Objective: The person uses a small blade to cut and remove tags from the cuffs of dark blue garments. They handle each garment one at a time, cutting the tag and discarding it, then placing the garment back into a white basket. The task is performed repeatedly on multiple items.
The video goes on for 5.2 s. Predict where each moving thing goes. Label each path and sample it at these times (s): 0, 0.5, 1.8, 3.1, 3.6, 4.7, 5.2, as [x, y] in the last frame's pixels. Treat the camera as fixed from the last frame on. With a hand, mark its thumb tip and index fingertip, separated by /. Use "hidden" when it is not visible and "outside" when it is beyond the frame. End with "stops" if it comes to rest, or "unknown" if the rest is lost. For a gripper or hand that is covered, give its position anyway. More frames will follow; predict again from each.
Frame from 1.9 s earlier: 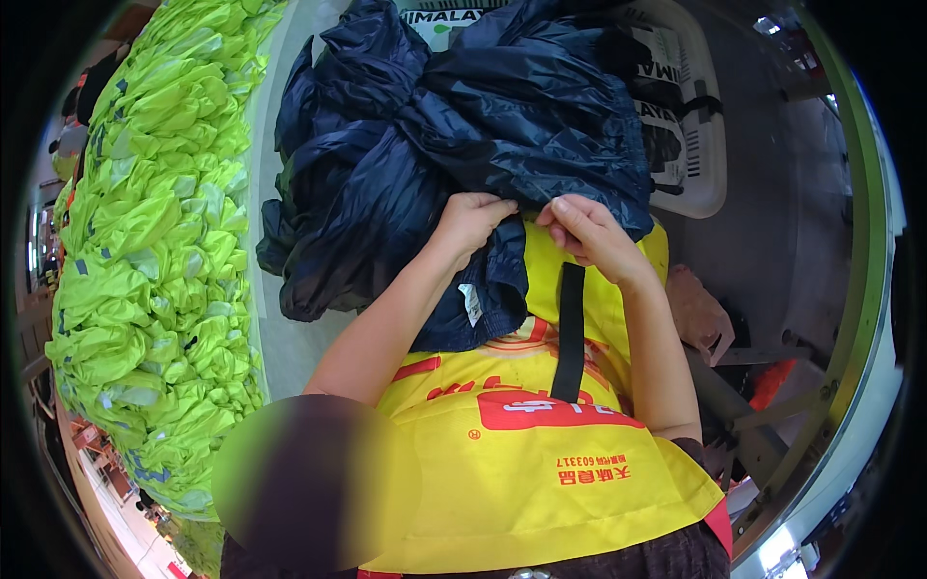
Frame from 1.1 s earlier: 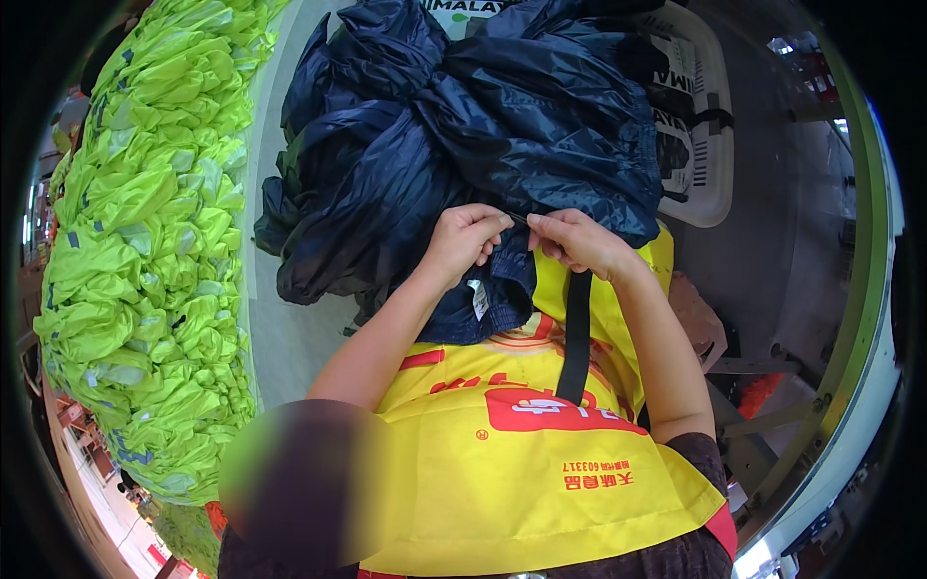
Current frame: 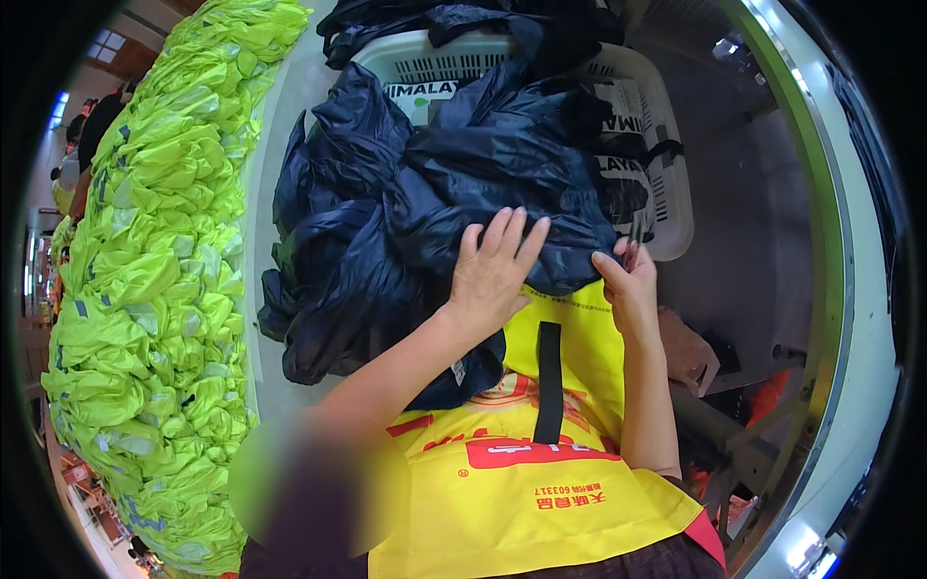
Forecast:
small metal thread snips: [633, 243] [598, 226] [628, 204] [635, 347] [649, 346] [625, 383] [646, 340]
dark blue garment: [504, 206] [530, 178] stops
dark blue garment: hidden [325, 250] [537, 299] [523, 285] [534, 283] [565, 293] [568, 275]
left hand: [521, 285]/[536, 225] [271, 272]/[270, 296] [465, 351]/[475, 338] outside outside/[382, 558] [617, 209]/[610, 196] [584, 390]/[568, 332]
right hand: [595, 260]/[610, 256] [583, 236]/[577, 232] [658, 187]/[623, 192] [621, 388]/[625, 347] [632, 357]/[640, 346] [597, 402]/[629, 380] [650, 311]/[653, 282]

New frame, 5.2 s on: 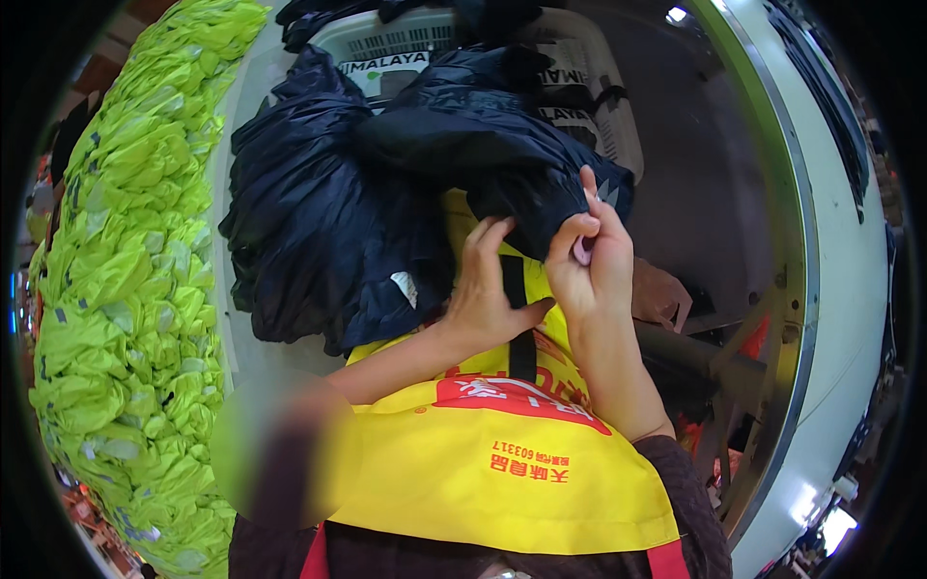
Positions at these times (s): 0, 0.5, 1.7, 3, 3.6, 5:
small metal thread snips: [591, 224] [618, 226] [537, 197] [532, 225] [552, 198] [495, 266]
dark blue garment: [500, 168] [473, 211] [472, 220] [453, 202] [449, 204] [455, 215]
left hand: [539, 290]/[508, 219] [455, 250]/[439, 205] [480, 282]/[486, 277] [494, 250]/[496, 238] [482, 262]/[488, 255] [469, 286]/[481, 280]
right hand: [588, 192]/[587, 168] [582, 229]/[573, 204] [504, 211]/[524, 212] [491, 241]/[482, 212] [518, 197]/[505, 203] [506, 271]/[498, 293]

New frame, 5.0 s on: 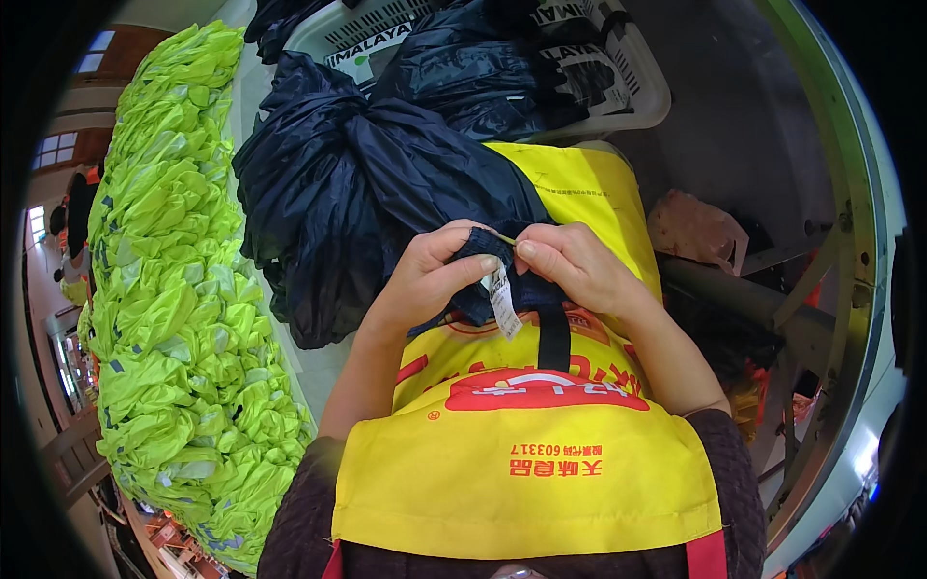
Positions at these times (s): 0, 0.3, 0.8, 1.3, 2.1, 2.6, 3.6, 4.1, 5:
small metal thread snips: [511, 240] [552, 225] [509, 249] [515, 249] hidden hidden [547, 152] [512, 260] [477, 248]
left hand: [487, 268]/[499, 258] [486, 267]/[495, 259] [487, 275]/[498, 264] [490, 279]/[497, 267] [478, 265]/[490, 249] [465, 265]/[481, 251] [455, 254]/[475, 240] [456, 260]/[476, 245] [485, 278]/[494, 259]
right hand: [522, 246]/[523, 269] [556, 208]/[532, 244] [520, 262]/[525, 266] [526, 255]/[524, 273] [560, 161]/[565, 176] [522, 216]/[521, 226] [541, 172]/[537, 194] [521, 262]/[521, 291] [472, 255]/[484, 243]

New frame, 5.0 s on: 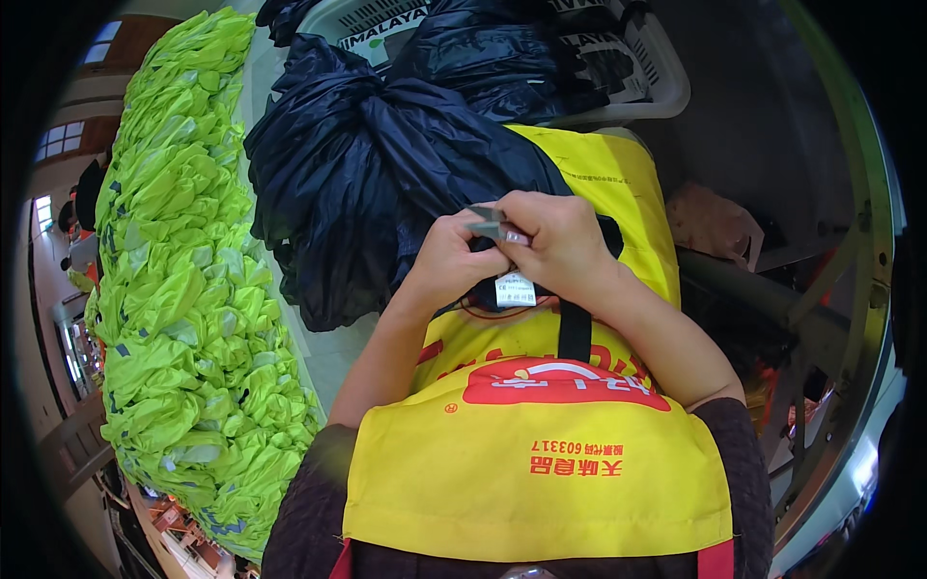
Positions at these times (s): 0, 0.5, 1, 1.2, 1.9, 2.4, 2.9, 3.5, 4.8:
small metal thread snips: [498, 229] [565, 169] [511, 228] [514, 229] [526, 181] [545, 132] [513, 290] [472, 217] [494, 235]
dark blue garment: [478, 168] [473, 172] [472, 169] [473, 169] [470, 176] [482, 184] [451, 179] [453, 165] [461, 167]
left hand: [505, 261]/[515, 242] [505, 250]/[512, 251] [512, 253]/[522, 245] [514, 256]/[521, 248] [491, 274]/[496, 227] [458, 258]/[473, 235] [396, 201]/[400, 187] [466, 207]/[493, 195] [491, 258]/[480, 226]
right hand: [493, 236]/[505, 224] [531, 190]/[537, 196] [513, 245]/[534, 233] [515, 241]/[535, 233] [505, 205]/[507, 184] [528, 154]/[551, 139] [495, 294]/[498, 282] [464, 235]/[450, 205] [487, 244]/[490, 226]

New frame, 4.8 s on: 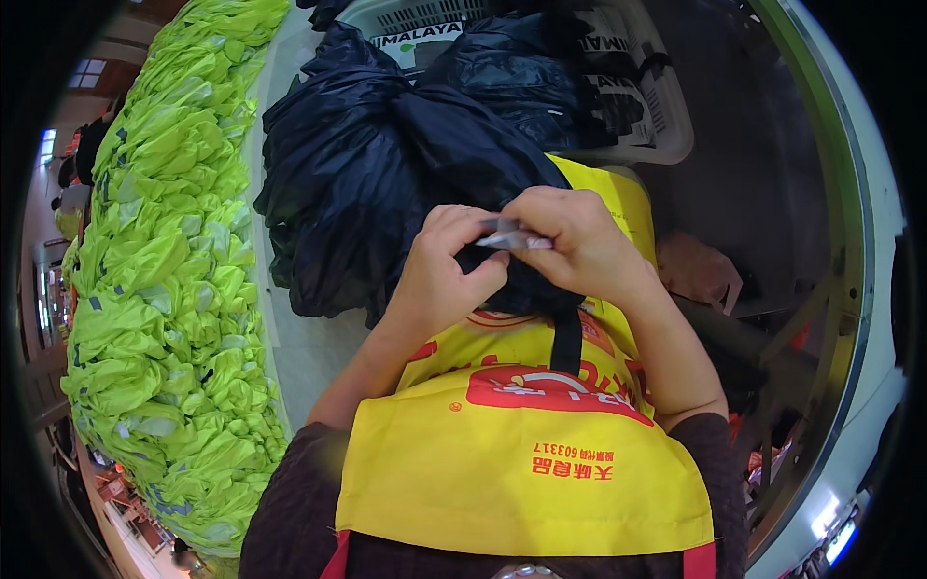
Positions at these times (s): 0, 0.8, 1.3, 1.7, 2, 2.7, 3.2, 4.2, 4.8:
small metal thread snips: [516, 237] [529, 260] [526, 251] [574, 256] [551, 280] [558, 267] [557, 266] [578, 263] [578, 254]
dark blue garment: [490, 174] [498, 191] [496, 194] [493, 204] [497, 204] [496, 190] [496, 185] [508, 182] [498, 178]
left hand: [504, 261]/[500, 229] [469, 251]/[470, 251] [445, 251]/[442, 256] [456, 302]/[454, 299] [491, 301]/[484, 305] [489, 367]/[493, 365] [396, 438]/[394, 445] [345, 460]/[372, 419] outside
right hand: [508, 245]/[514, 228] [540, 284]/[550, 256] [535, 269]/[555, 258] [574, 282]/[588, 259] [555, 303]/[560, 266] [537, 279]/[545, 258] [541, 274]/[549, 256] [557, 268]/[562, 248] [551, 260]/[558, 242]

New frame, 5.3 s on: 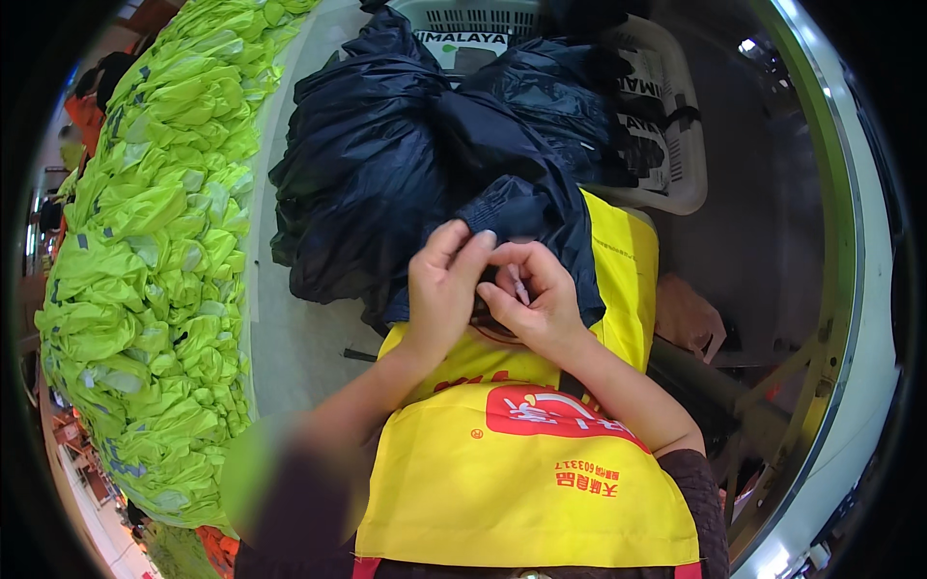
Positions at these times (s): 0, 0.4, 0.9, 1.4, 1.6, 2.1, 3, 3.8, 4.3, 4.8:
small metal thread snips: [519, 285] [530, 151] [568, 199] [586, 205] [584, 217] [592, 241] [569, 261] [609, 238] [646, 234] [677, 231]
dark blue garment: [521, 195] [513, 211] [512, 196] [527, 195] [526, 196] [532, 199] [540, 201] [537, 204] [556, 199] [570, 195]
left hand: [483, 241]/[483, 248] [490, 224]/[499, 200] [511, 232]/[502, 221] [522, 242]/[525, 227] [528, 245]/[530, 228] [527, 249]/[523, 242] [536, 260]/[539, 247] [535, 264]/[540, 246] [528, 229]/[559, 187] [600, 307]/[628, 224]
right hand: [488, 292]/[496, 266] [514, 163]/[497, 185] [537, 200]/[539, 222] [543, 220]/[533, 205] [540, 214]/[542, 212] [598, 258]/[590, 266] [574, 278]/[575, 288] [578, 225]/[576, 233] [604, 252]/[620, 257] [641, 236]/[649, 238]

